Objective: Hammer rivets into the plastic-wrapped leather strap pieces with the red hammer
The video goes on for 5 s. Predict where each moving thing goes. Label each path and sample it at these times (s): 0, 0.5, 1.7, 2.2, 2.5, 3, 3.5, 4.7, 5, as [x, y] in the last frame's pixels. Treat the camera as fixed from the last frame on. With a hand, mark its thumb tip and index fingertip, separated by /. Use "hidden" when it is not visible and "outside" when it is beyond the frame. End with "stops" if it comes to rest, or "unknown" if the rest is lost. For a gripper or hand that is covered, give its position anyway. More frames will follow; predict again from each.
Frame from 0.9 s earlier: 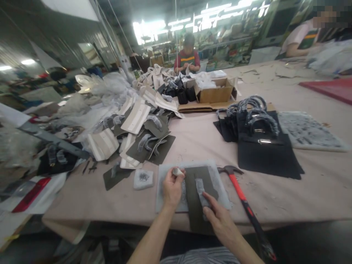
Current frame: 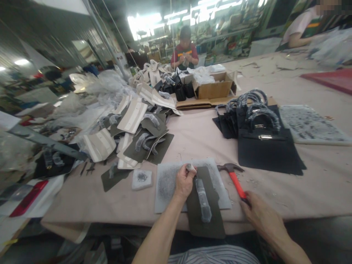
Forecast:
red-handled claw hammer: [239, 189] [246, 196] hidden [235, 174] stops
metal rivet punch: [190, 168] [194, 170] [193, 175] [195, 175] [196, 175] [199, 176] hidden hidden hidden
black handbag with metal clasp: [268, 150] [268, 150] [268, 150] [266, 156] [258, 156] [281, 172] [240, 230] [232, 244] [236, 246]
left hand: [195, 169]/[195, 168] [198, 173]/[199, 171] [198, 178]/[198, 173] unknown
right hand: [244, 200]/[244, 197] [240, 190]/[243, 198] unknown

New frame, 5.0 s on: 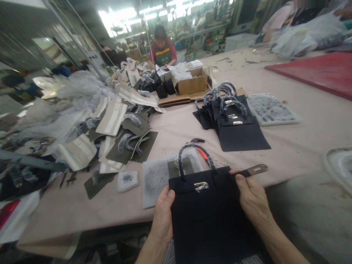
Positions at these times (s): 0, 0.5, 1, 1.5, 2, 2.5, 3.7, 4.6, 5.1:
metal rivet punch: hidden hidden hidden [179, 164] [179, 163] [164, 159] [170, 163] [175, 165] [178, 167]
olive leather panel with wrapped strap: [179, 168] [179, 168] [179, 168] [179, 168] [185, 188] [186, 189] [184, 192] [186, 192] [187, 196]
black handbag with metal clasp: [209, 216] [213, 215] [225, 191] [243, 141] [239, 142] stops
left hand: [178, 189]/[180, 182] [180, 189]/[179, 183] [188, 171]/[187, 166] [166, 168]/[165, 162] [181, 166]/[181, 158] [169, 157]/[168, 158] [177, 164]/[175, 161] [180, 168]/[179, 165] [181, 171]/[183, 169]
right hand: [236, 173]/[230, 172] [232, 180]/[230, 171] [256, 194]/[235, 180] [242, 147]/[248, 140] [188, 185]/[187, 172] [192, 184]/[182, 175] [181, 191]/[183, 177] [180, 195]/[182, 182] [216, 170]/[216, 168]

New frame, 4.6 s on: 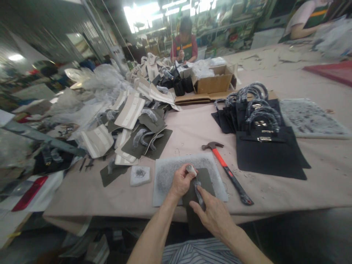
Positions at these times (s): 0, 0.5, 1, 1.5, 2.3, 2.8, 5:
red-handled claw hammer: [227, 169] [225, 167] [234, 164] [294, 191] [234, 173] [223, 169] [223, 169]
metal rivet punch: [191, 169] [194, 172] [195, 175] [196, 174] [196, 176] [184, 165] hidden
olive leather panel with wrapped strap: [200, 199] [202, 204] [202, 204] [202, 204] [202, 204] [199, 194] outside
left hand: [195, 173]/[195, 169] [197, 176]/[198, 174] [197, 178]/[199, 176] [198, 178]/[199, 179] [199, 180]/[200, 179] [192, 166]/[192, 167] unknown
right hand: [193, 201]/[195, 187] [234, 180]/[234, 178] [231, 170]/[235, 179] [266, 205]/[263, 198] [239, 181]/[239, 186] [200, 189]/[199, 187] [103, 222]/[110, 200]

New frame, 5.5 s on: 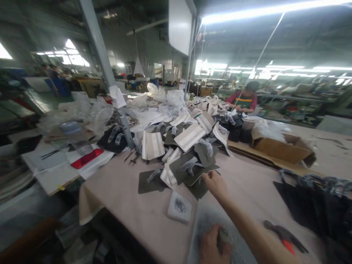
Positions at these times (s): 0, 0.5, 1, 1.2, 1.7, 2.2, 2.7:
red-handled claw hammer: [289, 248] [289, 248] [289, 248] [289, 248] [289, 248] [289, 248] outside
metal rivet punch: [223, 236] [222, 236] [210, 233] [227, 234] [249, 236] stops
olive leather panel with wrapped strap: [199, 172] [220, 213] outside outside outside outside outside
left hand: [227, 248]/[223, 230] [226, 244]/[221, 228] [220, 237]/[212, 227] [237, 242]/[230, 232] [262, 247]/[253, 237] stops

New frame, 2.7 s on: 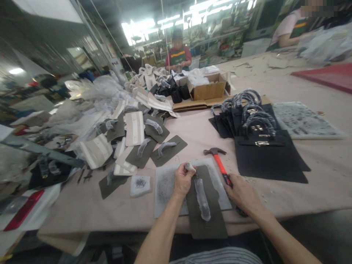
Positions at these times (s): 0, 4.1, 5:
red-handled claw hammer: [225, 176] [220, 168] [220, 168]
metal rivet punch: [189, 167] [171, 173] [158, 182]
olive leather panel with wrapped strap: [204, 201] [201, 199] [198, 177]
left hand: [195, 168]/[192, 166] [172, 170]/[172, 171] [162, 180]/[161, 179]
right hand: [226, 183]/[228, 181] [205, 181]/[201, 170] [206, 178]/[206, 174]

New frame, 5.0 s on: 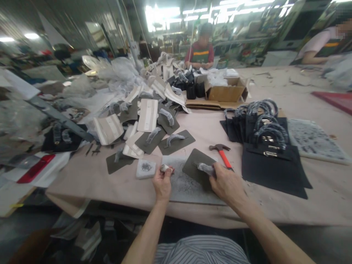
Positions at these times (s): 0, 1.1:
metal rivet punch: [166, 169] [195, 165]
olive leather panel with wrapped strap: [205, 171] [203, 194]
left hand: [170, 167]/[168, 167] [200, 166]/[198, 165]
right hand: [212, 174]/[212, 170] [200, 187]/[198, 183]

